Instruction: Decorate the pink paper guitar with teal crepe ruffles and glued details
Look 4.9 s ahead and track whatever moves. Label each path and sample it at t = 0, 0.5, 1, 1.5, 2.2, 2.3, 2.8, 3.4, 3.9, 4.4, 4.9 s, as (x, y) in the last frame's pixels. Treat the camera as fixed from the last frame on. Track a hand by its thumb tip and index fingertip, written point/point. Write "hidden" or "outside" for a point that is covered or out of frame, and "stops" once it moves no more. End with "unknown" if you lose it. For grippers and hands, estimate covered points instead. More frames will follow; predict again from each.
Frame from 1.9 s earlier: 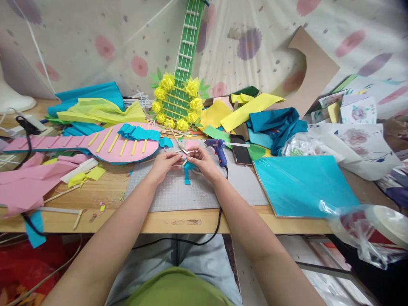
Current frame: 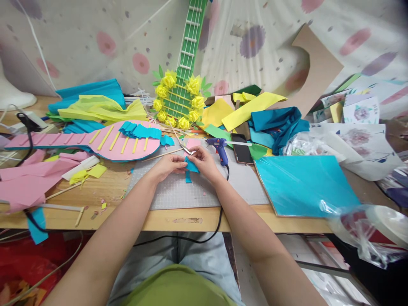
right hand: (188, 157)/(189, 152) (188, 155)/(189, 152) (188, 155)/(189, 153) (185, 160)/(185, 155) (186, 160)/(187, 154) (187, 160)/(188, 153) (188, 155)/(189, 153) (188, 157)/(189, 159) (189, 156)/(188, 158) (188, 158)/(185, 156) (189, 160)/(182, 160)

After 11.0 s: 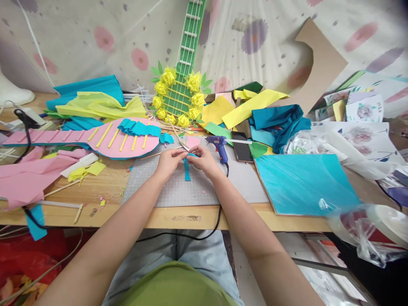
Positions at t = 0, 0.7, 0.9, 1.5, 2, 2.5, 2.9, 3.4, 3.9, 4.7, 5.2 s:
small folded teal crepe piece: (190, 156) (191, 156) (191, 156) (191, 155) (192, 155) (190, 156) (185, 150) (179, 146) (176, 141) (170, 136) (175, 140)
white-handled scissors: (187, 149) (187, 149) (187, 149) (187, 149) (187, 149) (187, 149) (187, 149) (187, 149) (196, 152) (189, 156) (187, 155)
left hand: (189, 152)/(187, 152) (187, 152)/(186, 151) (187, 153)/(186, 153) (189, 150)/(189, 150) (190, 152)/(188, 152) (189, 152)/(187, 152) (178, 148)/(179, 148) (172, 147)/(173, 146) (169, 145)/(169, 145) (165, 143)/(165, 142) (169, 146)/(171, 144)
right hand: (187, 157)/(190, 153) (188, 157)/(191, 147) (188, 158)/(191, 146) (188, 158)/(193, 146) (189, 153)/(188, 154) (188, 154)/(188, 155) (202, 145)/(202, 148) (216, 155)/(222, 162) (203, 159)/(205, 158) (186, 172)/(199, 164) (185, 170)/(196, 162)

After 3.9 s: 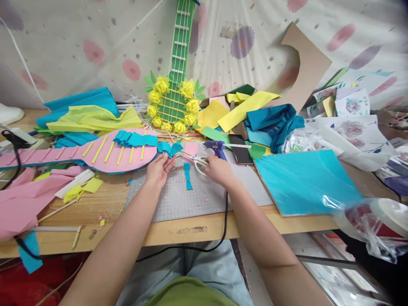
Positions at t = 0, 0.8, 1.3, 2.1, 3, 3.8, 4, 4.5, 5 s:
small folded teal crepe piece: (174, 150) (167, 145) (173, 148) (171, 154) (179, 161) stops
white-handled scissors: (196, 161) (191, 167) (187, 167) (187, 166) (199, 170) stops
blue hot glue gun: (217, 148) (217, 148) (217, 148) (217, 148) (217, 147) (200, 158) stops
left hand: (167, 155)/(167, 155) (163, 153)/(164, 152) (168, 156)/(169, 153) (169, 155)/(169, 154) (179, 159)/(181, 159) (177, 159)/(179, 160) (177, 160)/(179, 160) stops
right hand: (203, 165)/(205, 164) (187, 181)/(199, 171) (186, 179)/(196, 170) (185, 170)/(195, 169) (212, 152)/(217, 152) (198, 163)/(201, 167) stops

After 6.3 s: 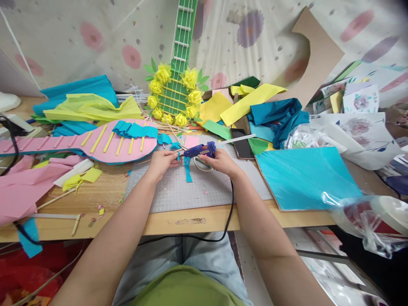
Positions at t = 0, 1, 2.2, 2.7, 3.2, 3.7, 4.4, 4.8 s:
blue hot glue gun: (201, 150) (219, 140) (221, 144) stops
left hand: (181, 153)/(181, 154) (177, 150)/(178, 151) (182, 149)/(177, 153) (194, 161)/(185, 153) (185, 153)/(173, 149) (186, 151)/(172, 151) (186, 152)/(171, 151) (188, 154)/(179, 149)
right hand: (199, 156)/(201, 159) (216, 143)/(218, 147) (185, 156)/(187, 157) (185, 159)/(188, 161) (183, 165)/(186, 162) (181, 161)/(184, 161) (183, 158)/(183, 161) (185, 158)/(184, 162)

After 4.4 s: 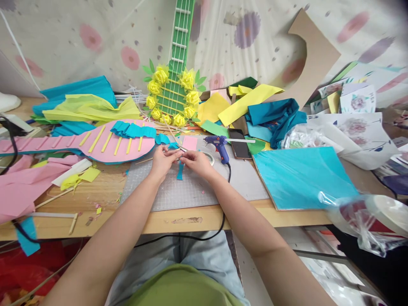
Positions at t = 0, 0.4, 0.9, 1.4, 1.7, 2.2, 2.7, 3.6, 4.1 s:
white-handled scissors: (187, 150) (187, 150) (187, 150) (187, 150) (187, 150) (187, 150) (187, 150) (194, 157) (194, 155)
left hand: (183, 152)/(168, 150) (185, 153)/(176, 149) (179, 146)/(174, 147) (181, 147)/(171, 149) (184, 152)/(174, 149) (176, 150)/(168, 148) (178, 146)/(174, 151) (168, 142)/(165, 148) (169, 156)/(173, 151)
right hand: (181, 158)/(180, 160) (182, 158)/(181, 162) (181, 159)/(182, 163) (180, 159)/(182, 164) (183, 159)/(181, 163) (182, 157)/(180, 162) (183, 153)/(180, 161) (197, 156)/(197, 157) (197, 156)/(197, 158)

